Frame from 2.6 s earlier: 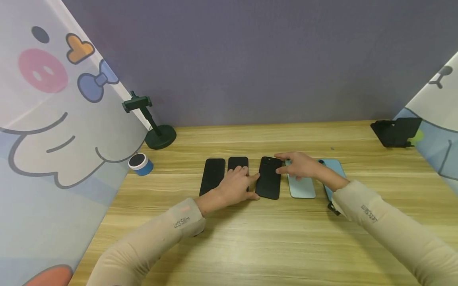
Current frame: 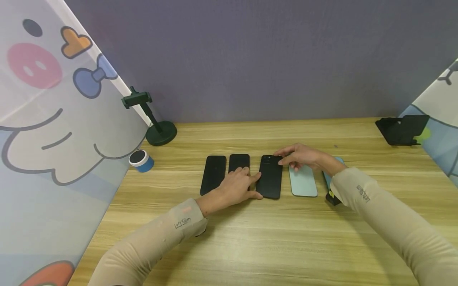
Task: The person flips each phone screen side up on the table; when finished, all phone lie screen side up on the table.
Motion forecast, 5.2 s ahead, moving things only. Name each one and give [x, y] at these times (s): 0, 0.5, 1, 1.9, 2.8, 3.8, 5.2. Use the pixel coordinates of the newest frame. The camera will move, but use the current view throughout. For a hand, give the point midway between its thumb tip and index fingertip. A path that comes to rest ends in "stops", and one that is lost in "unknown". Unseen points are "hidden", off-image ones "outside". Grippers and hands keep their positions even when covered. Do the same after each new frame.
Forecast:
black smartphone: [270, 176] [270, 175] [270, 174] [270, 174] [270, 172] [270, 170] [262, 167]
left hand: [263, 188] [262, 187] [272, 184] [280, 187] [281, 187] [277, 181] [252, 170]
right hand: [277, 160] [276, 159] [275, 158] [275, 158] [277, 155] [275, 151] [279, 149]

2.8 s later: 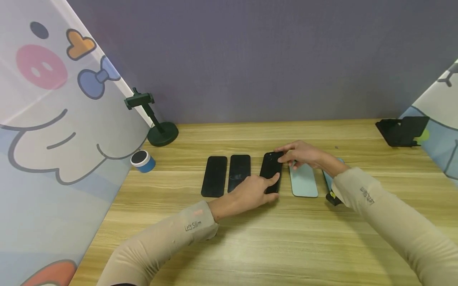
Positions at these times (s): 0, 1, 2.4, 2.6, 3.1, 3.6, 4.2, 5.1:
black smartphone: [270, 172] [270, 171] [263, 168] [261, 166] [264, 163] [267, 163] [268, 166] [269, 167]
left hand: [282, 187] [277, 182] [253, 170] [252, 169] [255, 167] [259, 169] [261, 174] [262, 176]

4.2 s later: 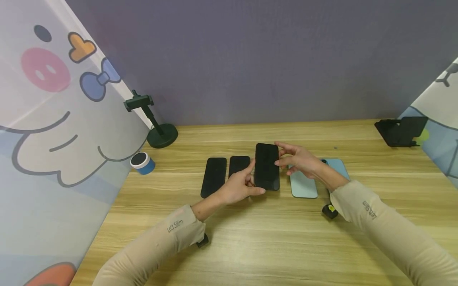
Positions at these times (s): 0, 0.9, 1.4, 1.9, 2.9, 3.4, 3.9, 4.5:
black smartphone: [267, 167] [268, 168] [269, 172] [268, 174] stops
left hand: [260, 175] [261, 177] [263, 182] [263, 184] [265, 186] [265, 186] [263, 182] [264, 189]
right hand: [277, 152] [277, 155] [276, 159] [275, 162] stops

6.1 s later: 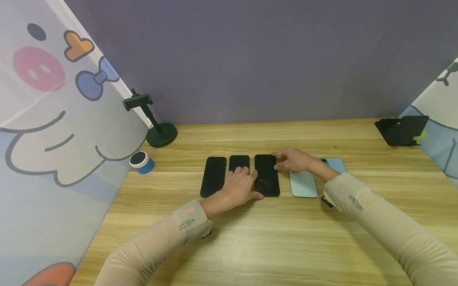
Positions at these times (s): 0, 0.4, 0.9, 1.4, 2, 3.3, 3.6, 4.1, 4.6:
left hand: [261, 186] [261, 186] [268, 181] [291, 183] [298, 187] stops
right hand: [274, 161] [274, 162] [283, 152] [307, 154] [308, 156] [304, 159] stops

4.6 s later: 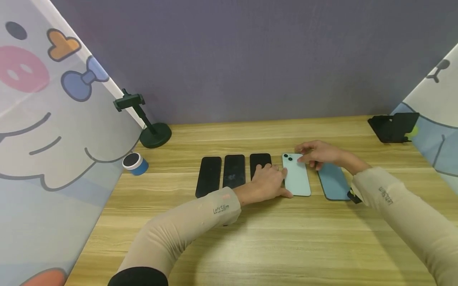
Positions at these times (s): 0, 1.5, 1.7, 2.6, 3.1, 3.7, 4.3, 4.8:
left hand: [293, 185] [293, 185] [292, 184] [296, 183] [303, 182] [308, 181] [307, 180] [304, 179]

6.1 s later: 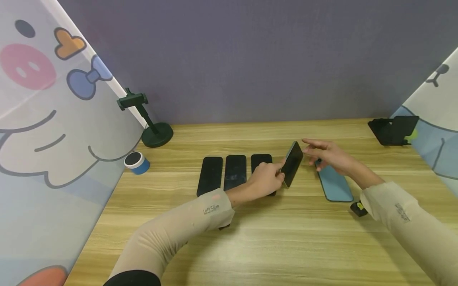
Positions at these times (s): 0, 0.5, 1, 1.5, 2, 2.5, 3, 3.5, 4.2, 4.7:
pale mint-green smartphone: [292, 164] [292, 165] [292, 163] [295, 162] [296, 164] [295, 167] [294, 171] stops
left hand: [288, 166] [285, 166] [286, 164] [289, 164] [292, 170] [291, 174] [291, 179] [290, 182] stops
right hand: [307, 144] [309, 152] [308, 153] [310, 150] [309, 150] [306, 152] [303, 156] [300, 159] stops

